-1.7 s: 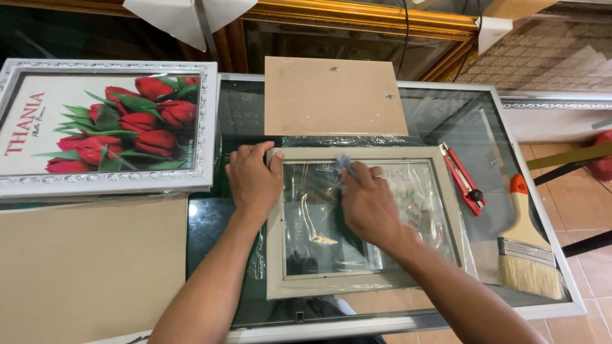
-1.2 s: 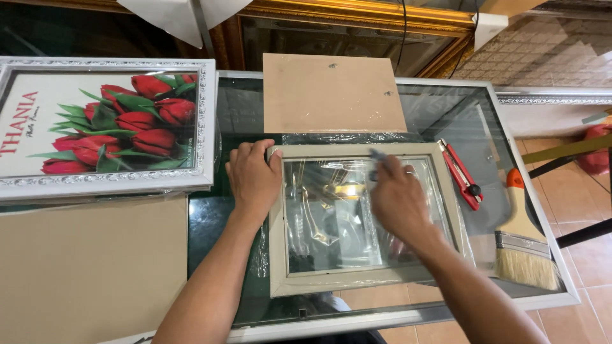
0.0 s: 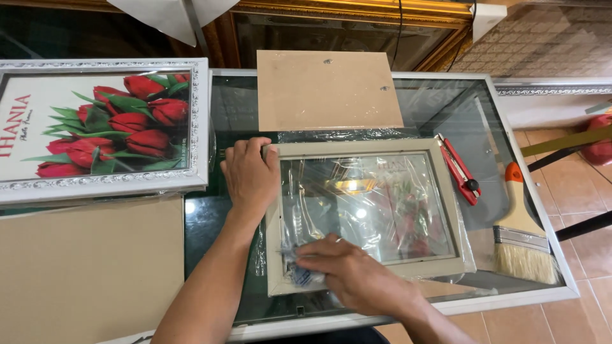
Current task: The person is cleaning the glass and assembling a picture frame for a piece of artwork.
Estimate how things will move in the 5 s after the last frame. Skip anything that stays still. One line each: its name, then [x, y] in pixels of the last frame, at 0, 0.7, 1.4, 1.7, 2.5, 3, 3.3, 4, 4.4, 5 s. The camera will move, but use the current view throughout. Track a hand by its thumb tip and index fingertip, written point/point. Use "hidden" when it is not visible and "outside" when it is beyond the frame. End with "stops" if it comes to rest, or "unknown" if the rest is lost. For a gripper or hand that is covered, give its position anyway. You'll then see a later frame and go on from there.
white picture frame with glass: [364, 213] [361, 213] [361, 214] [356, 210] [369, 206] [364, 214] [355, 219] [349, 224] [351, 222] [359, 225]
blue-grey cleaning cloth: [301, 269] [428, 195] [383, 208] [440, 207] [455, 190] [408, 213] [367, 199] [494, 155] stops
tulip print sheet with brown back: [86, 269] [86, 269] [86, 269] [86, 269] [86, 269] [86, 269] [86, 269] [61, 281] [125, 273] [261, 258]
left hand: [273, 149]/[267, 143] [279, 150]/[270, 144] [277, 150]/[265, 143] [277, 207]/[246, 192] [282, 217]/[254, 208] [287, 230]/[261, 217] [276, 229]/[254, 213] [18, 273]/[12, 293] unknown
right hand: [337, 275]/[308, 255] [430, 225]/[424, 202] [385, 236]/[377, 212] [439, 232]/[436, 202] [460, 211]/[452, 190] [410, 241]/[406, 211] [388, 218]/[373, 193] [408, 180]/[413, 160] [408, 179]/[413, 159] [407, 268]/[380, 196]

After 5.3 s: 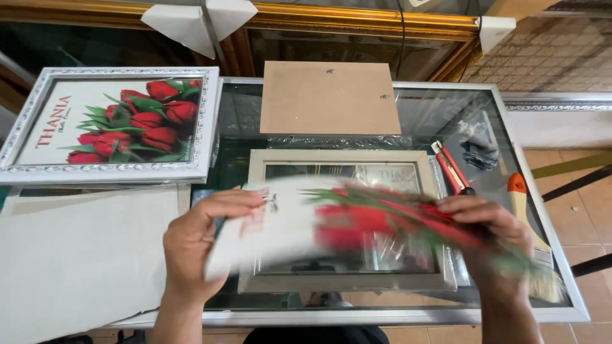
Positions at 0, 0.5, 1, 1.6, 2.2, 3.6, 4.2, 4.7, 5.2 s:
brown backing board with hangers: [329, 97] [329, 97] [329, 97] [329, 97] [329, 97] hidden [346, 229] [348, 216] [344, 220]
tulip print sheet with brown back: [354, 227] [356, 210] [349, 213] [349, 215] [349, 215] [349, 215] [349, 215] hidden hidden
left hand: [237, 214]/[232, 207] [280, 226]/[268, 196] [282, 206]/[265, 174] [303, 128]/[290, 123] [286, 213]/[286, 207] [375, 298]/[371, 254] [364, 298]/[362, 286] [306, 267]/[288, 234] [292, 257]/[261, 214]
right hand: [464, 227]/[453, 214] [435, 221]/[450, 193] [420, 202]/[429, 173] [407, 107]/[409, 102] [451, 221]/[443, 214] unknown

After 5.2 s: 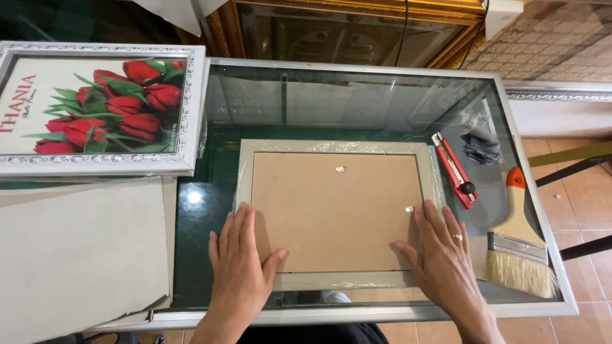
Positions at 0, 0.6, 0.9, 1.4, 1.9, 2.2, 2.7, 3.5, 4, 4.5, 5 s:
white picture frame with glass: [337, 212] [337, 212] [337, 212] [337, 212] [337, 212] [337, 212] [341, 205] [345, 241] [331, 262] [367, 191] [317, 219]
brown backing board with hangers: [336, 212] [342, 206] [342, 206] [342, 206] [342, 206] [342, 206] [341, 205] hidden hidden [366, 204] [317, 220]
tulip print sheet with brown back: hidden hidden hidden hidden hidden hidden hidden [355, 218] [332, 266] hidden hidden
left hand: [282, 249]/[249, 204] [285, 149]/[284, 146] [281, 153]/[280, 151] [253, 209]/[245, 210] [292, 263]/[287, 262] [285, 265]/[282, 266] [246, 204]/[228, 194] [214, 201]/[179, 187] [167, 232]/[142, 250] [216, 211]/[181, 187] [188, 290]/[212, 256]
right hand: [401, 241]/[423, 208] [394, 152]/[394, 148] [406, 155]/[408, 150] [427, 202]/[438, 206] [404, 267]/[405, 260] [400, 265]/[400, 261] [434, 208]/[454, 199] [477, 228]/[496, 218] [472, 240]/[495, 252] [482, 246]/[481, 230] [441, 213]/[422, 223]

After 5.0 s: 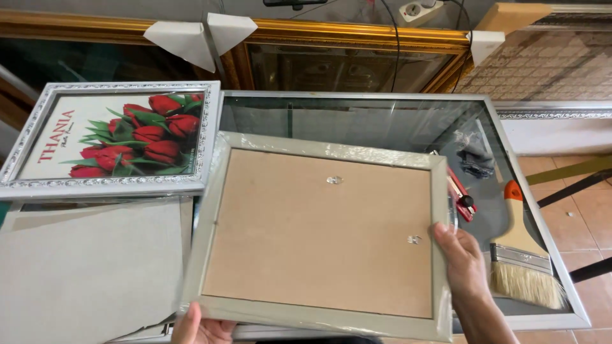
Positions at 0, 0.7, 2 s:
white picture frame with glass: [323, 234] [137, 135] [106, 125]
blue-grey cleaning cloth: [476, 162] [463, 152] [326, 180]
brown backing board with hangers: [323, 234] [137, 134] [106, 124]
wide paintbrush with orange tip: [520, 248] [520, 248] [398, 207]
left hand: [200, 304]/[223, 272] [112, 211]/[131, 206] [79, 180]/[98, 200]
right hand: [442, 225]/[425, 236] [436, 167]/[464, 131] [369, 225]/[378, 195]

